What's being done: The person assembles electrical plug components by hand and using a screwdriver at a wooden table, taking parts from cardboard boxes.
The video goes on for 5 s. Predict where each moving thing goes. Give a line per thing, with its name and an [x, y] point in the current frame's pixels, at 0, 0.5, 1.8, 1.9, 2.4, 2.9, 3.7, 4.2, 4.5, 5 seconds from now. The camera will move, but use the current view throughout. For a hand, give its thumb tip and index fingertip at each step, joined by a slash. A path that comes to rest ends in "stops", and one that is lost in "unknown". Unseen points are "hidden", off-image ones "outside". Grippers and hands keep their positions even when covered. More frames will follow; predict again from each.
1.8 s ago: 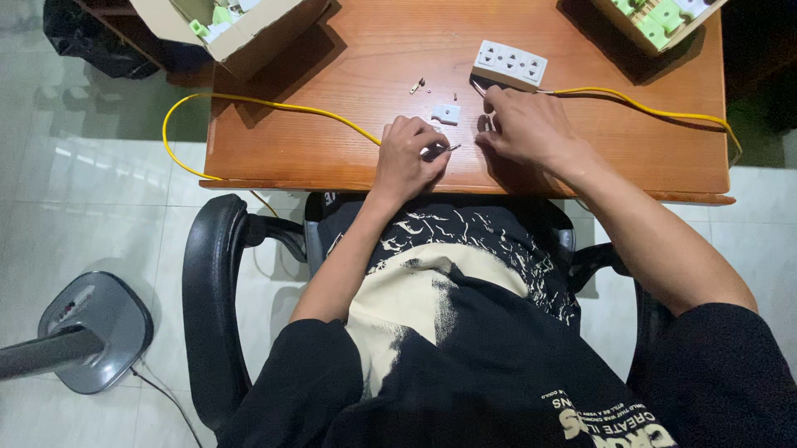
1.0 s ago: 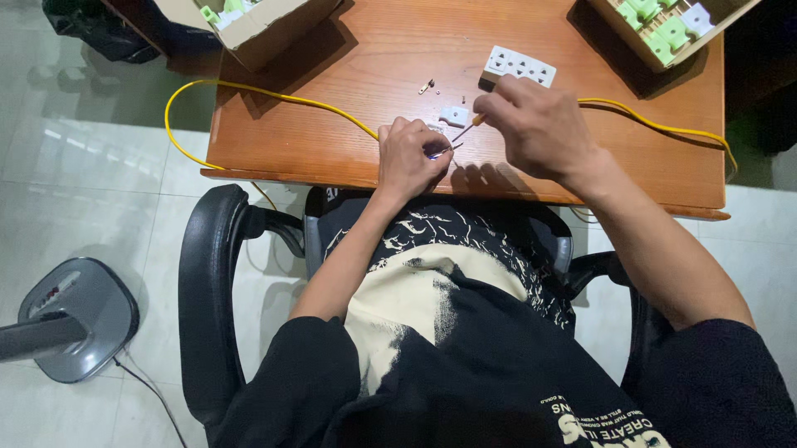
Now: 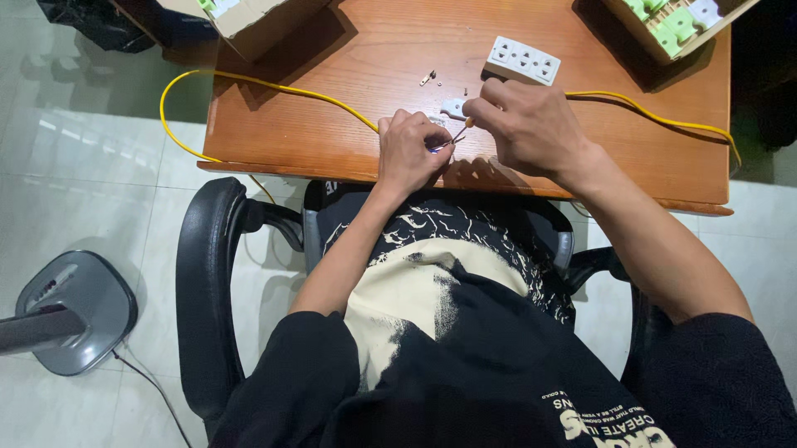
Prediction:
left hand: [450, 144]/[451, 143] [452, 145]/[450, 145] [433, 157]/[437, 143] [431, 156]/[431, 151] [439, 150]/[432, 150] [446, 153]/[444, 149] [456, 151]/[451, 143] [449, 152]/[452, 143] [440, 151]/[450, 141] [457, 158]/[450, 142]
right hand: [482, 112]/[477, 115] [463, 113]/[468, 111] [491, 126]/[478, 128] [494, 124]/[480, 128] [494, 124]/[480, 129] [491, 124]/[480, 128] [490, 124]/[483, 129] [497, 124]/[488, 129] [494, 124]/[482, 125] [484, 126]/[485, 126]

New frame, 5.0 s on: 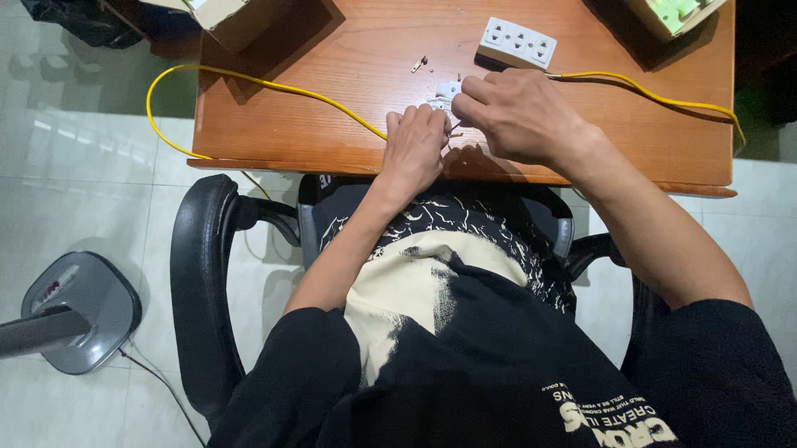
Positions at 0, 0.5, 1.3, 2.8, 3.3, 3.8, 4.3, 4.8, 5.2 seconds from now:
right hand: [477, 114]/[478, 113] [480, 116]/[475, 116] [435, 127]/[488, 111] [439, 119]/[436, 103] [450, 120]/[427, 104] [443, 113]/[442, 94] [453, 114]/[436, 93] [442, 110]/[431, 89] [443, 109]/[442, 90]

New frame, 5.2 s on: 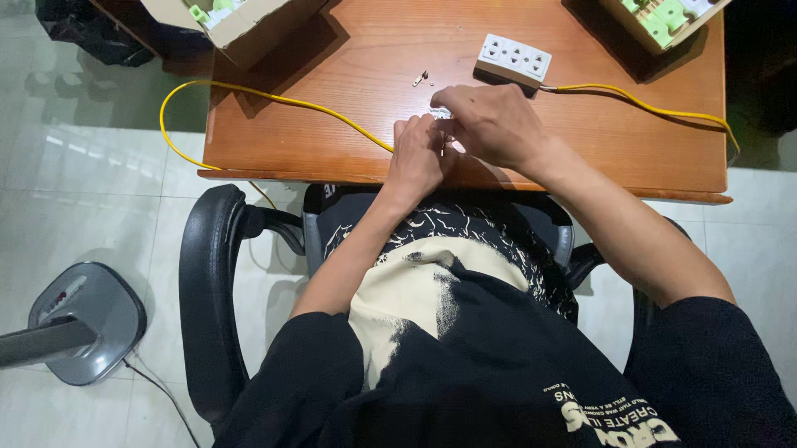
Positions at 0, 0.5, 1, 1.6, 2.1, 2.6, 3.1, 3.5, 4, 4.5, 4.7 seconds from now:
screwdriver with red and yellow handle: hidden [451, 119] [452, 118] hidden hidden [495, 83] [489, 109] stops
yellow electrical cable: [280, 98] [280, 99] [278, 99] [278, 100] [276, 99] [277, 98] [276, 97] [275, 99] [278, 99] [259, 100] [254, 100]
brass plug pin: hidden hidden [451, 139] [450, 139] [449, 141] [448, 144] [445, 145] [443, 145] [441, 134] [420, 99] [413, 92]
left hand: [447, 144]/[438, 138] [448, 144]/[441, 138] [446, 142]/[442, 142] [448, 142]/[444, 137] [444, 147]/[444, 137] [430, 152]/[438, 134] [429, 150]/[435, 137] [431, 153]/[435, 132] [434, 155]/[436, 132] [402, 117]/[406, 123] [400, 109]/[404, 108]
right hand: [443, 121]/[442, 103] [452, 128]/[448, 104] [451, 118]/[460, 105] [451, 117]/[464, 112] [444, 128]/[468, 123] [494, 84]/[520, 88] [484, 117]/[502, 106] [459, 139]/[470, 143] [460, 131]/[472, 130] [460, 121]/[464, 115] [463, 103]/[474, 107]

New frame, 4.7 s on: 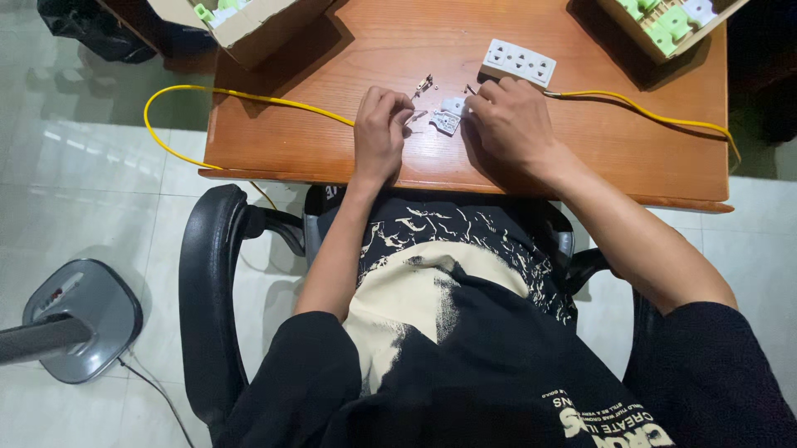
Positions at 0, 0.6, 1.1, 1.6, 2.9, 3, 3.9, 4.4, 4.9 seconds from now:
brass plug pin: [418, 93] [420, 96] [417, 111] [417, 113] hidden hidden hidden hidden hidden
brass plug pin: [425, 83] [425, 83] [423, 84] hidden [436, 112] [439, 112] [439, 129] [440, 133] [443, 134]
left hand: [405, 110]/[409, 110] [407, 102]/[407, 108] [408, 106]/[409, 108] [409, 102]/[407, 106] [421, 119]/[421, 118] [417, 115]/[418, 114] [423, 127]/[424, 129] [429, 137]/[432, 131] [436, 144]/[440, 130]
right hand: [468, 106]/[479, 110] [491, 99]/[476, 90] [433, 90]/[426, 76] [436, 85]/[440, 72] [443, 104]/[433, 101] [449, 105]/[440, 101] [445, 135]/[445, 125] [448, 137]/[446, 127] [451, 137]/[449, 125]

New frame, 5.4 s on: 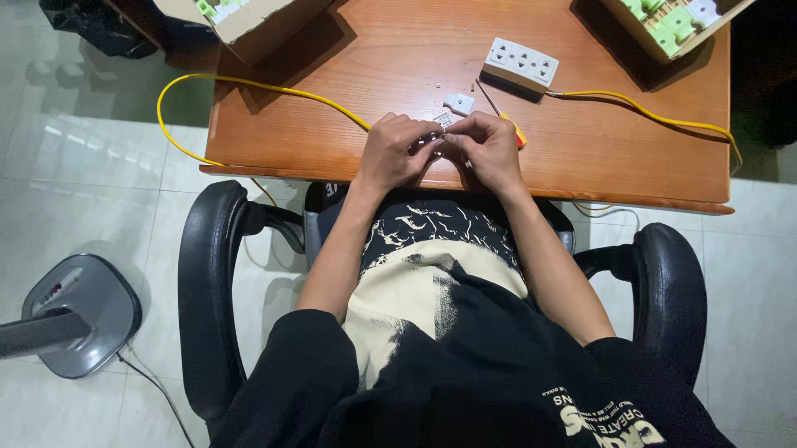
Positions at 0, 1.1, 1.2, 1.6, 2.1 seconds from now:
right hand: [447, 137]/[447, 126] [476, 97]/[473, 95] [480, 92]/[484, 88] [459, 155]/[458, 143] [458, 139]/[462, 138]

